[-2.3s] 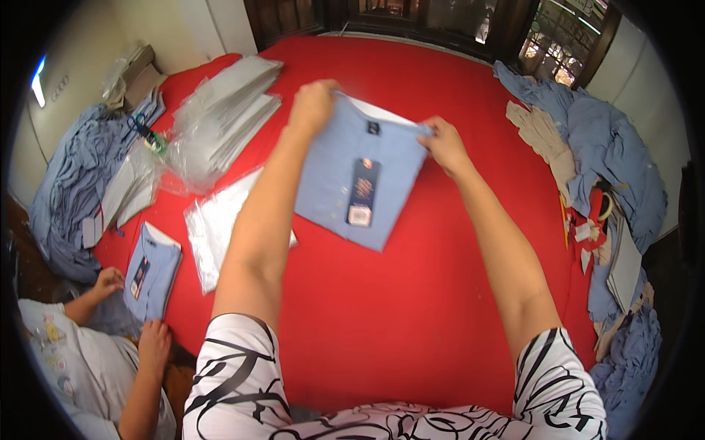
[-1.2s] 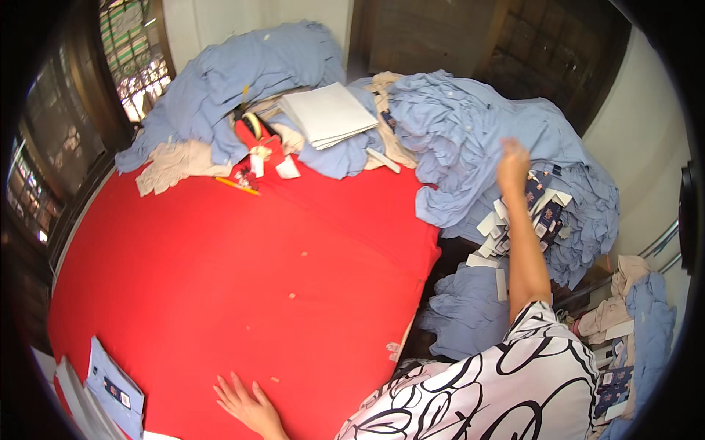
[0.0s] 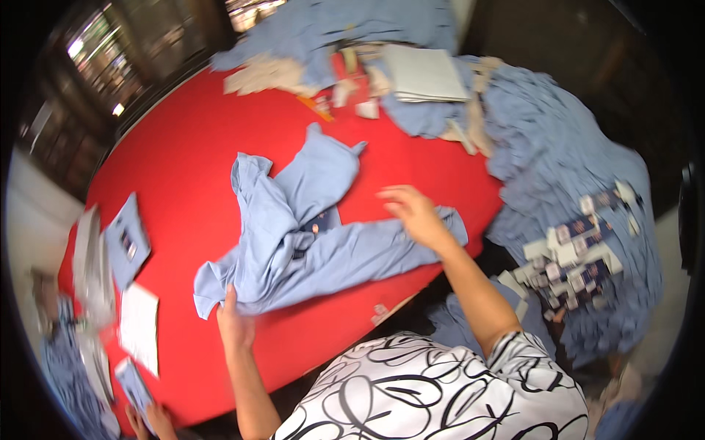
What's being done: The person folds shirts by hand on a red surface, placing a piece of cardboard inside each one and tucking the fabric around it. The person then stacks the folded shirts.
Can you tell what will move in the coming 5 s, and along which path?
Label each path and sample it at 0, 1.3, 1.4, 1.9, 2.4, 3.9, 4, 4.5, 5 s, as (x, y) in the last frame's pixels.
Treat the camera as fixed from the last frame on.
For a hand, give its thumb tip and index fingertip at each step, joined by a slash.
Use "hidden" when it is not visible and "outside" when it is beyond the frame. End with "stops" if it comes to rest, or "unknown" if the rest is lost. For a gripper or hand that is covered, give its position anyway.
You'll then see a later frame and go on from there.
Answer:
light blue long-sleeved shirt: (297, 236) (256, 206) (255, 209) (253, 239) (261, 257) (246, 242) (250, 242) (220, 275) (220, 275)
cardboard sheet: (425, 73) (425, 73) (425, 73) (425, 73) (425, 73) (425, 73) (411, 74) (311, 61) (194, 307)
left hand: (229, 285)/(235, 275) (244, 311)/(217, 288) (251, 322)/(224, 303) (220, 359)/(218, 360) (272, 397)/(242, 376) (153, 268)/(150, 268) (153, 273)/(150, 270) (184, 338)/(178, 345) (187, 355)/(185, 354)
right hand: (368, 209)/(359, 200) (337, 213)/(332, 193) (344, 217)/(339, 198) (401, 233)/(397, 229) (360, 227)/(357, 208) (374, 80)/(393, 65) (383, 86)/(401, 77) (353, 56)/(350, 51) (207, 247)/(205, 246)

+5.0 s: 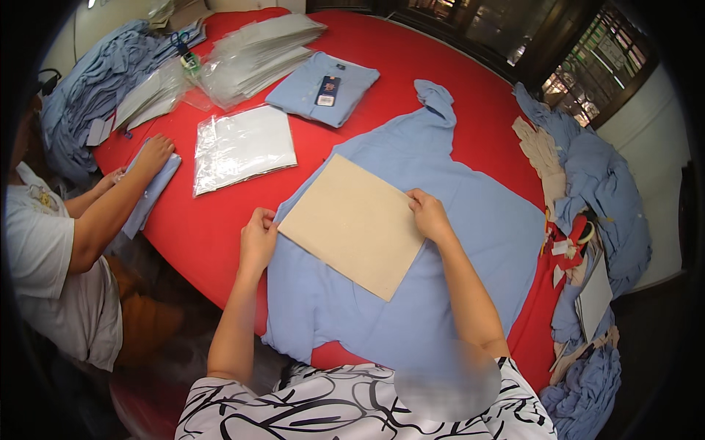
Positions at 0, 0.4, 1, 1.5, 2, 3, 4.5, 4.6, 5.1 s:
light blue long-sleeved shirt: (424, 253) (424, 253) (424, 253) (424, 253) (422, 252) (430, 266) (403, 285) (402, 286) (406, 292)
left hand: (273, 222)/(270, 216) (272, 221)/(265, 209) (363, 214)/(353, 183) (363, 214)/(351, 180) (371, 219)/(354, 184) (330, 200)/(333, 197) (328, 216)/(339, 205) (331, 219)/(338, 204) (340, 221)/(345, 194)
right hand: (412, 202)/(409, 196) (411, 193)/(407, 190) (468, 241)/(479, 226) (495, 266)/(512, 253) (435, 123)/(442, 117) (531, 270)/(533, 261) (347, 310)/(353, 288) (368, 298)/(365, 279) (455, 272)/(463, 258)

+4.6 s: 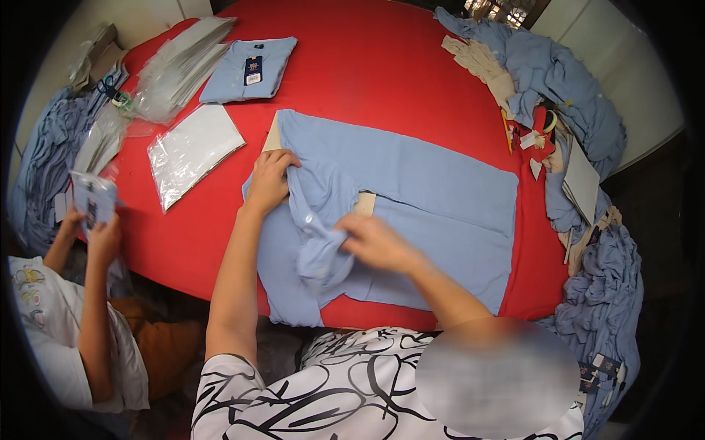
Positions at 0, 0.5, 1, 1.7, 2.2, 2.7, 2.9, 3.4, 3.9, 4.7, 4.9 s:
light blue long-sleeved shirt: (380, 214) (384, 217) (378, 217) (396, 192) (398, 183) (403, 191) (399, 192) (377, 195) (371, 186) (388, 189) (394, 190)
left hand: (293, 180)/(295, 164) (302, 179)/(297, 151) (292, 158)/(287, 158) (294, 161)/(284, 149) (279, 148)/(274, 144) (282, 152)/(276, 147) (278, 162)/(272, 159) (286, 178)/(280, 169) (294, 178)/(285, 169) (280, 174)/(287, 160) (287, 169)/(292, 154)
right hand: (353, 238)/(343, 221) (429, 188)/(433, 173) (309, 297)/(300, 292) (474, 269)/(484, 260) (516, 187)/(517, 192) (506, 232)/(517, 224) (511, 242)/(516, 243) (404, 112)/(400, 104) (368, 76)/(352, 68) (428, 196)/(431, 174) (489, 211)/(497, 198)

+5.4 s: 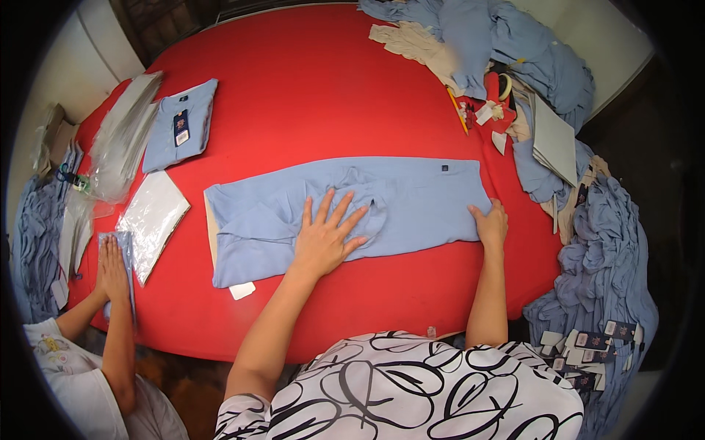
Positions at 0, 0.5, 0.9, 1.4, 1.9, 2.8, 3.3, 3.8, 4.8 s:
light blue long-sleeved shirt: (352, 211) (341, 213) (348, 212) (351, 217) (348, 220) (346, 211) (315, 216) (317, 216) (270, 227)
cardboard sheet: (211, 229) (211, 229) (211, 229) (211, 229) (211, 229) (211, 229) (211, 229) (211, 229) (204, 209)
left hand: (363, 237)/(365, 208) (365, 238)/(367, 210) (391, 198)/(387, 192) (408, 176)/(404, 173) (392, 149)/(392, 156) (282, 257)/(279, 263) (276, 361)/(262, 357) (346, 251)/(339, 240) (220, 227)/(211, 232)
right hand: (472, 209)/(492, 202) (444, 178)/(449, 164) (479, 185)/(489, 178) (483, 200)/(489, 202) (484, 203)/(485, 204) (463, 184)/(456, 164) (419, 192)/(426, 185) (428, 235)/(432, 231) (342, 206)/(339, 185)

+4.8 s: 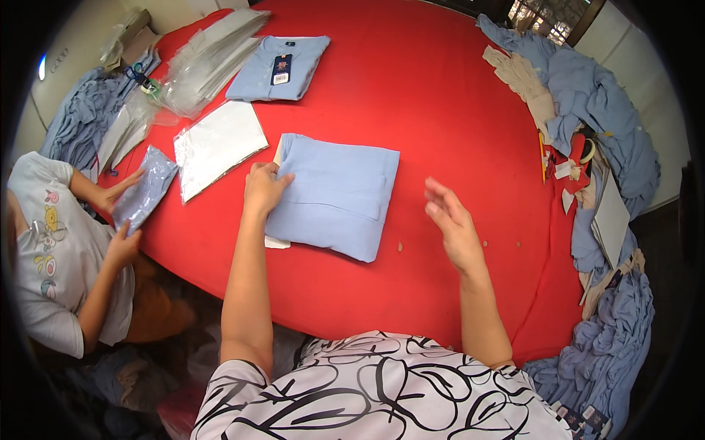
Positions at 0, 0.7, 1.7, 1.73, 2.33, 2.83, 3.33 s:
light blue long-sleeved shirt: (333, 196) (419, 208) (424, 192) (423, 194) (421, 195) (423, 202) (453, 205)
cardboard sheet: (279, 154) (378, 242) (413, 251) (413, 252) (409, 256) (413, 261) (473, 202)
left hand: (290, 178)/(277, 178) (374, 249)/(364, 247) (380, 228)/(372, 232) (380, 228)/(371, 234) (377, 235)/(359, 232) (381, 237)/(365, 197) (408, 177)/(415, 155)
right hand: (428, 203)/(428, 183) (381, 209)/(387, 179) (460, 241)/(466, 242) (459, 242)/(466, 243) (453, 245)/(466, 247) (456, 262)/(475, 248) (536, 236)/(534, 226)

